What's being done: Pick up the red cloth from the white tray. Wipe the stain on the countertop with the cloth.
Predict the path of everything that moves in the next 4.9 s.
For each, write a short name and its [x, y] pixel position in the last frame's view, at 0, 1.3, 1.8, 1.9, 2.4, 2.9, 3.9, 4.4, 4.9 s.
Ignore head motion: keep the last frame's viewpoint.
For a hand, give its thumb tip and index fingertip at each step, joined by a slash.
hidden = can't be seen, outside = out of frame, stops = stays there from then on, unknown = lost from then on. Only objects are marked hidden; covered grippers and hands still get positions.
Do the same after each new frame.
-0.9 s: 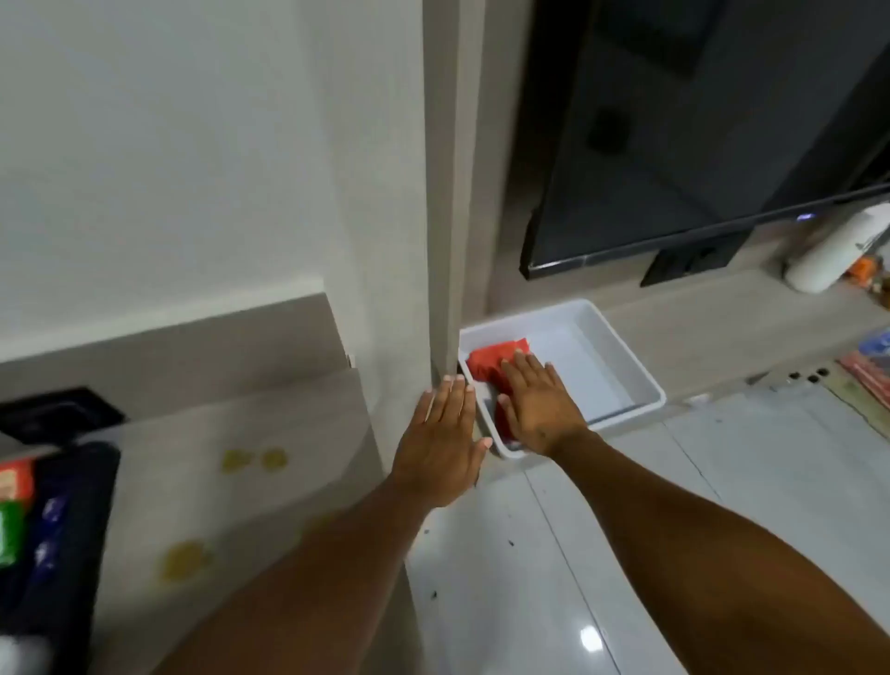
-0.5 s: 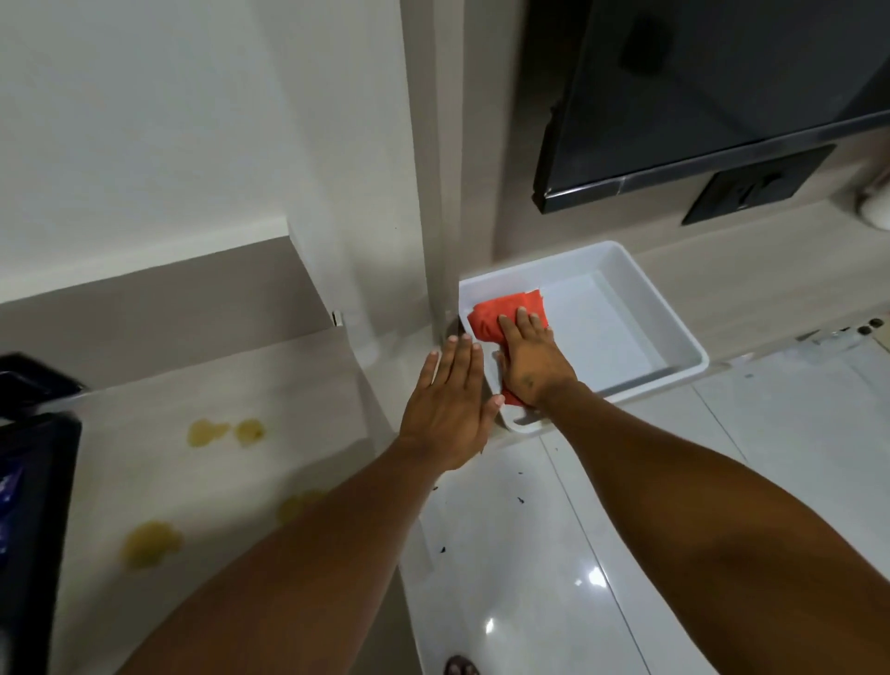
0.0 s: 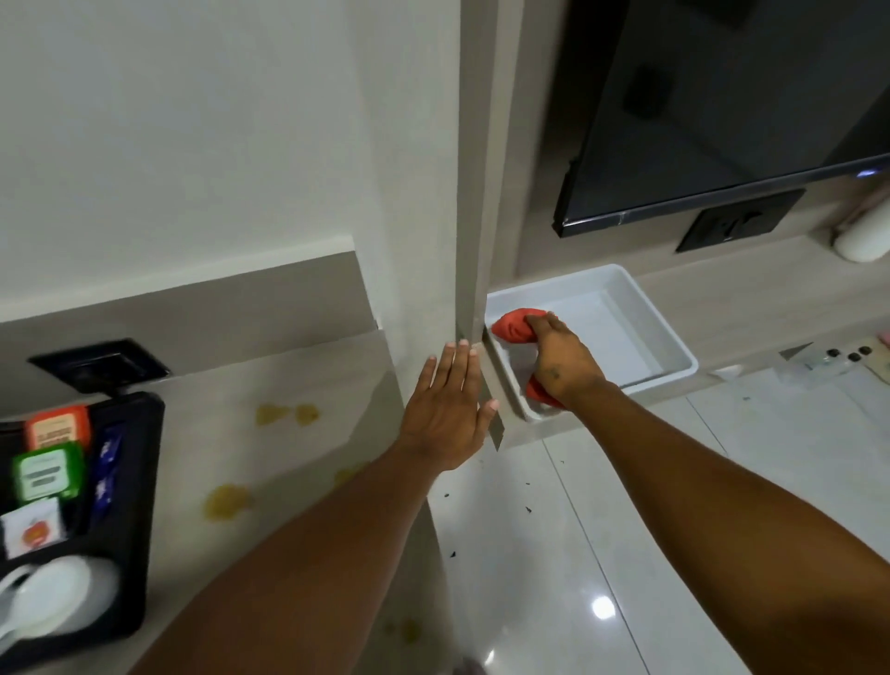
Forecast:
red cloth: [527, 348] [393, 547] [368, 441] [369, 453] [340, 406] [313, 403] [220, 458] [232, 488] [317, 463]
left hand: [491, 400]/[470, 354] outside/[213, 607] [242, 660]/[190, 594] stops
right hand: [511, 333]/[524, 318] [369, 544]/[394, 495] [345, 450]/[360, 411] [345, 463]/[350, 423] [327, 420]/[318, 391] [306, 420]/[292, 395] [202, 486]/[185, 471] [214, 523]/[198, 508] [297, 480]/[287, 458]

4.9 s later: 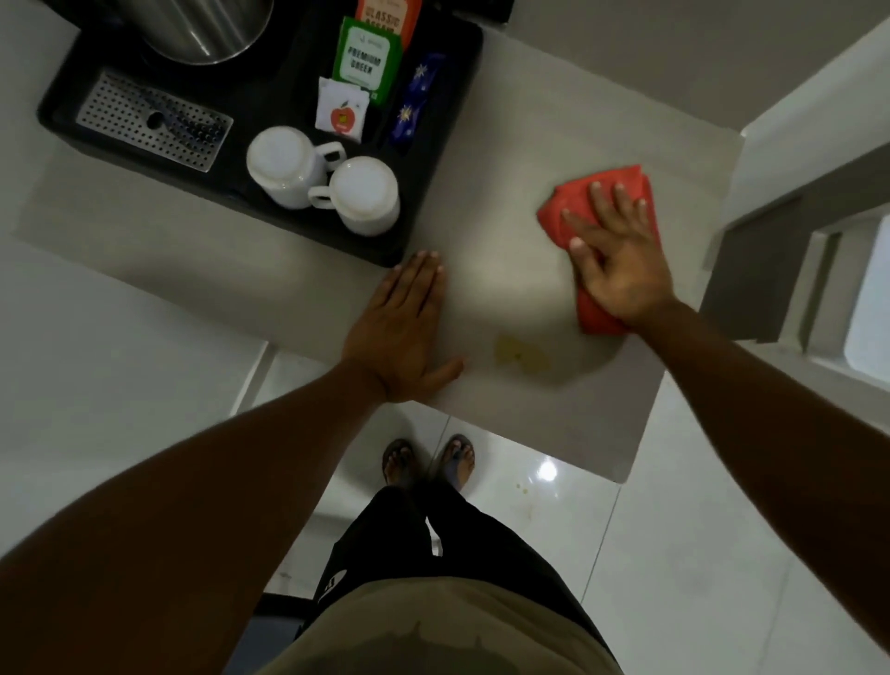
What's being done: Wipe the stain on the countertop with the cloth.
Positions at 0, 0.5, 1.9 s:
red cloth: [605, 239] [616, 340] [582, 350]
left hand: [463, 354]/[438, 267] [422, 373]/[424, 283] [479, 371]/[496, 285]
right hand: [579, 242]/[574, 212] [590, 330]/[593, 294] [555, 337]/[587, 302]

